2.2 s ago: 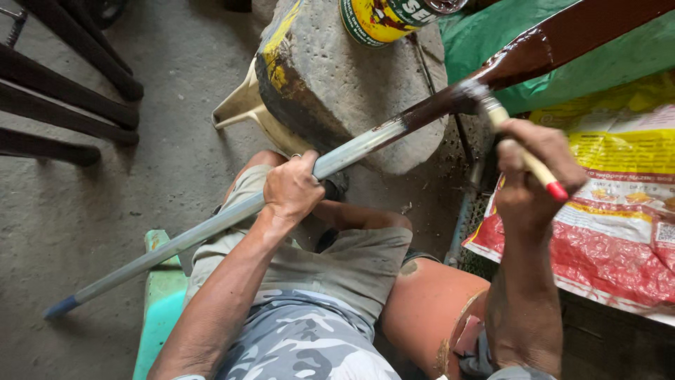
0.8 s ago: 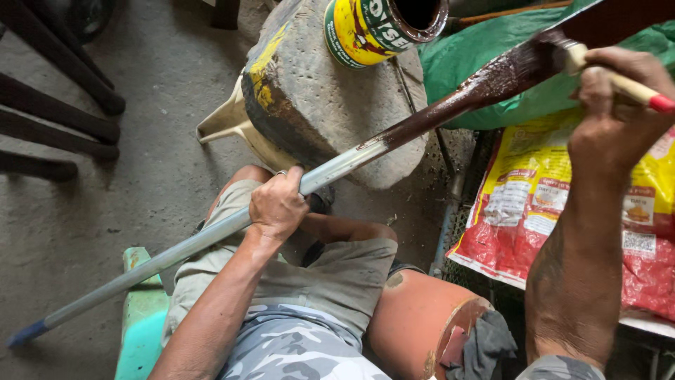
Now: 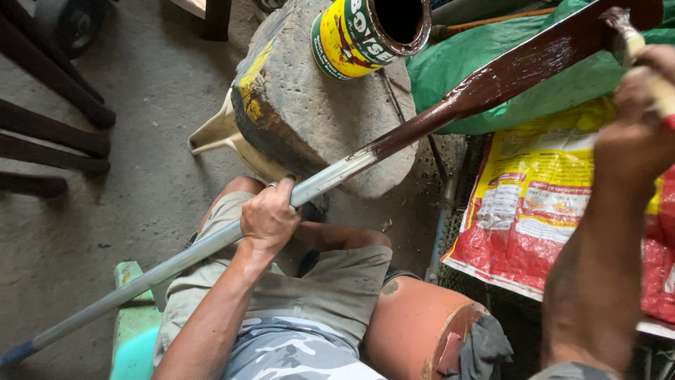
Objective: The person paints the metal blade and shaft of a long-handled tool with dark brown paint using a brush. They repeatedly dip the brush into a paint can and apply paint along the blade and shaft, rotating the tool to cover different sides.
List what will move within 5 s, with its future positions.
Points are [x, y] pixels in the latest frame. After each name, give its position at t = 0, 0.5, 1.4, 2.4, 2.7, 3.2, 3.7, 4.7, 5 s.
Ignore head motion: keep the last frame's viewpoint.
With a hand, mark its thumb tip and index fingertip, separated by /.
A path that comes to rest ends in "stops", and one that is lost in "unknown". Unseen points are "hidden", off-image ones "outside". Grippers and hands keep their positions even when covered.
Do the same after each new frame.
long-handled metal blade tool: [348, 168] [348, 164] [339, 163] [342, 165] [339, 163] [338, 165] [335, 167] stops
red-tipped paintbrush: [646, 65] [489, 157] [489, 152] [482, 155] [407, 198] [395, 202] [472, 163] [473, 170] [452, 180]
left hand: [292, 194]/[291, 184] [311, 200]/[295, 181] [303, 190]/[306, 184] [304, 188]/[302, 188] [302, 189]/[303, 187] [304, 190]/[305, 185] [312, 203]/[299, 199] [311, 207]/[296, 208] [313, 202]/[302, 200]
right hand: [634, 83]/[631, 69] [468, 158]/[472, 148] [479, 162]/[484, 146] [453, 169]/[455, 153] [403, 200]/[399, 187] [388, 203]/[389, 189] [455, 170]/[459, 158] [464, 177]/[466, 163] [438, 184]/[442, 171]

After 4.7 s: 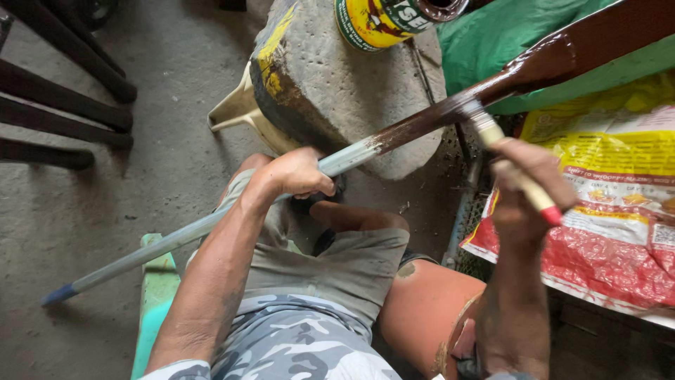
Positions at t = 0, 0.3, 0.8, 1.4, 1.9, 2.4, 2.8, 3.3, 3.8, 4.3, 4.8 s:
long-handled metal blade tool: [356, 153] [354, 153] [353, 154] [348, 158] [351, 167] stops
red-tipped paintbrush: [506, 160] [482, 170] [524, 177] outside outside outside outside outside outside outside outside
yellow and green paint can: [392, 18] [392, 18] [392, 18] [392, 18] [392, 18] [403, 17] [407, 16] [409, 13] [396, 16] [408, 10] [408, 10]
left hand: [329, 191]/[314, 191] [331, 186]/[320, 183] [336, 177]/[323, 162] [344, 181]/[321, 152] [372, 99]/[357, 54] [399, 76]/outside [398, 75]/outside [401, 73]/outside [398, 69]/outside stops
right hand: [495, 167]/[498, 153] [466, 173]/[471, 159] [519, 170]/[519, 155] outside outside outside outside outside outside outside outside

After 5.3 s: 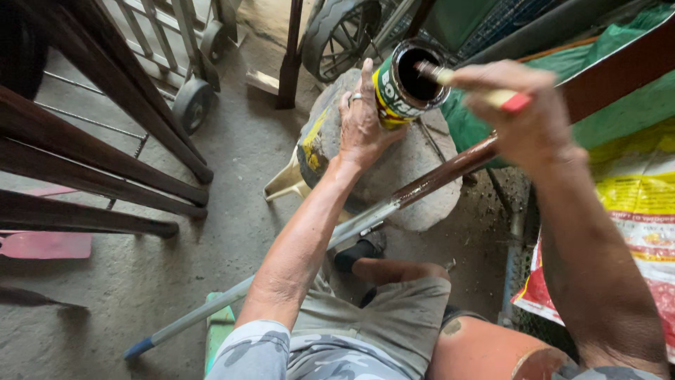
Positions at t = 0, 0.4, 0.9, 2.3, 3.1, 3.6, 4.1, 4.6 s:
long-handled metal blade tool: [378, 213] [378, 213] [382, 207] [416, 185] [412, 190] stops
red-tipped paintbrush: [466, 84] [476, 149] [506, 231] [546, 238] [496, 209] [447, 231] [506, 194] [521, 189]
yellow and green paint can: [408, 84] [410, 94] [398, 102] stops
left hand: [409, 127]/[363, 62] [407, 132]/[361, 69] [332, 246]/[320, 213] [373, 216]/[363, 212] [370, 217]/[358, 215] stops
right hand: [467, 95]/[457, 73] [475, 160]/[471, 141] [529, 244]/[513, 224] [554, 252]/[556, 233] [492, 213]/[492, 198] [447, 236]/[449, 219] [492, 201]/[499, 186] [505, 193]/[512, 178]

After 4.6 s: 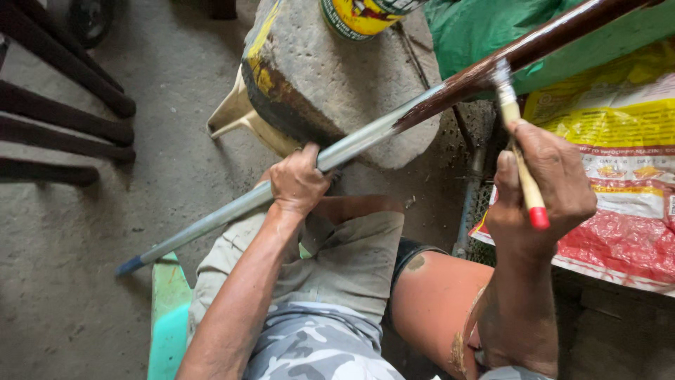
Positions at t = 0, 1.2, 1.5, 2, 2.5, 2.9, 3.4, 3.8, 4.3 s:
long-handled metal blade tool: [378, 130] [367, 137] [364, 137] [361, 137] [363, 138] [366, 141] [363, 136] stops
red-tipped paintbrush: [517, 142] [470, 150] [472, 142] [498, 127] [440, 159] [436, 153] [520, 119] [418, 175] [504, 117]
left hand: [333, 164]/[316, 159] [325, 176]/[319, 169] [315, 174]/[313, 170] [313, 168]/[311, 164] [314, 166]/[314, 162] [327, 175]/[316, 156] [329, 178]/[316, 173] [321, 167]/[322, 163] [329, 160]/[321, 160]
right hand: [498, 147]/[507, 128] [459, 154]/[461, 139] [454, 149]/[462, 131] [477, 130]/[482, 115] [440, 157]/[435, 140] [426, 162]/[428, 139] [505, 127]/[513, 107] [418, 175]/[421, 152] [487, 124]/[491, 101]

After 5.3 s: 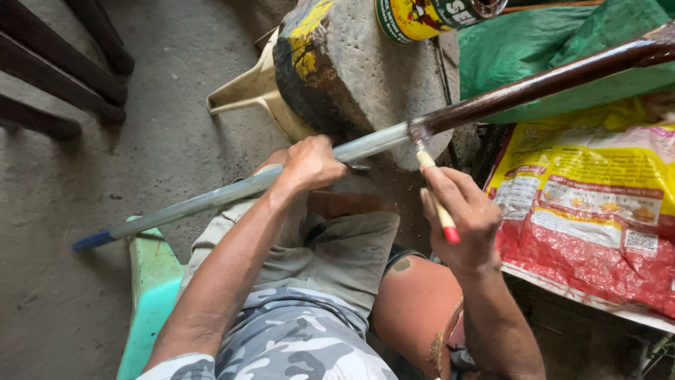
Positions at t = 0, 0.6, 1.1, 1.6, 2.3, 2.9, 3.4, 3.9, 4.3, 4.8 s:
red-tipped paintbrush: [431, 182] [465, 170] [570, 154] [435, 181] [442, 173] [495, 157] [568, 138] [448, 176] [562, 129] [486, 158]
left hand: [337, 168]/[325, 164] [335, 176]/[323, 172] [331, 163]/[333, 159] [345, 148]/[336, 148] [339, 161]/[333, 161] [352, 172]/[342, 159] [335, 158]/[335, 153] [340, 150]/[338, 146] stops
right hand: [431, 187]/[435, 165] [457, 177]/[465, 158] [559, 160]/[568, 138] [437, 181]/[442, 161] [439, 181]/[444, 158] [484, 161]/[489, 139] [556, 140]/[563, 123] [449, 178]/[452, 159] [542, 136]/[550, 114] [478, 159]/[481, 145]

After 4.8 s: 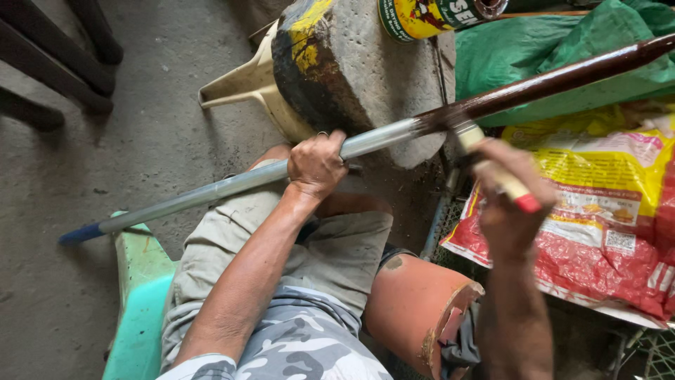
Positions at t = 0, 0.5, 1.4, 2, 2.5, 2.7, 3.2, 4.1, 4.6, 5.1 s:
red-tipped paintbrush: [487, 158] [440, 190] [489, 171] [473, 175] [585, 144] [522, 154] [553, 159] [542, 149] [478, 173] [428, 193]
left hand: [339, 149]/[339, 144] [340, 150]/[338, 147] [341, 166]/[336, 156] [344, 143]/[340, 144] [348, 167]/[329, 157] [347, 172]/[329, 165] [332, 152]/[331, 151] [332, 144]/[332, 142] [344, 157]/[334, 146] [337, 179]/[321, 173]
right hand: [480, 160]/[483, 146] [439, 191]/[442, 173] [486, 173]/[487, 157] [465, 174]/[474, 157] [572, 148]/[578, 132] [510, 156]/[519, 135] [544, 156]/[552, 141] [526, 156]/[530, 137] [475, 175]/[474, 160] [430, 198]/[434, 181]

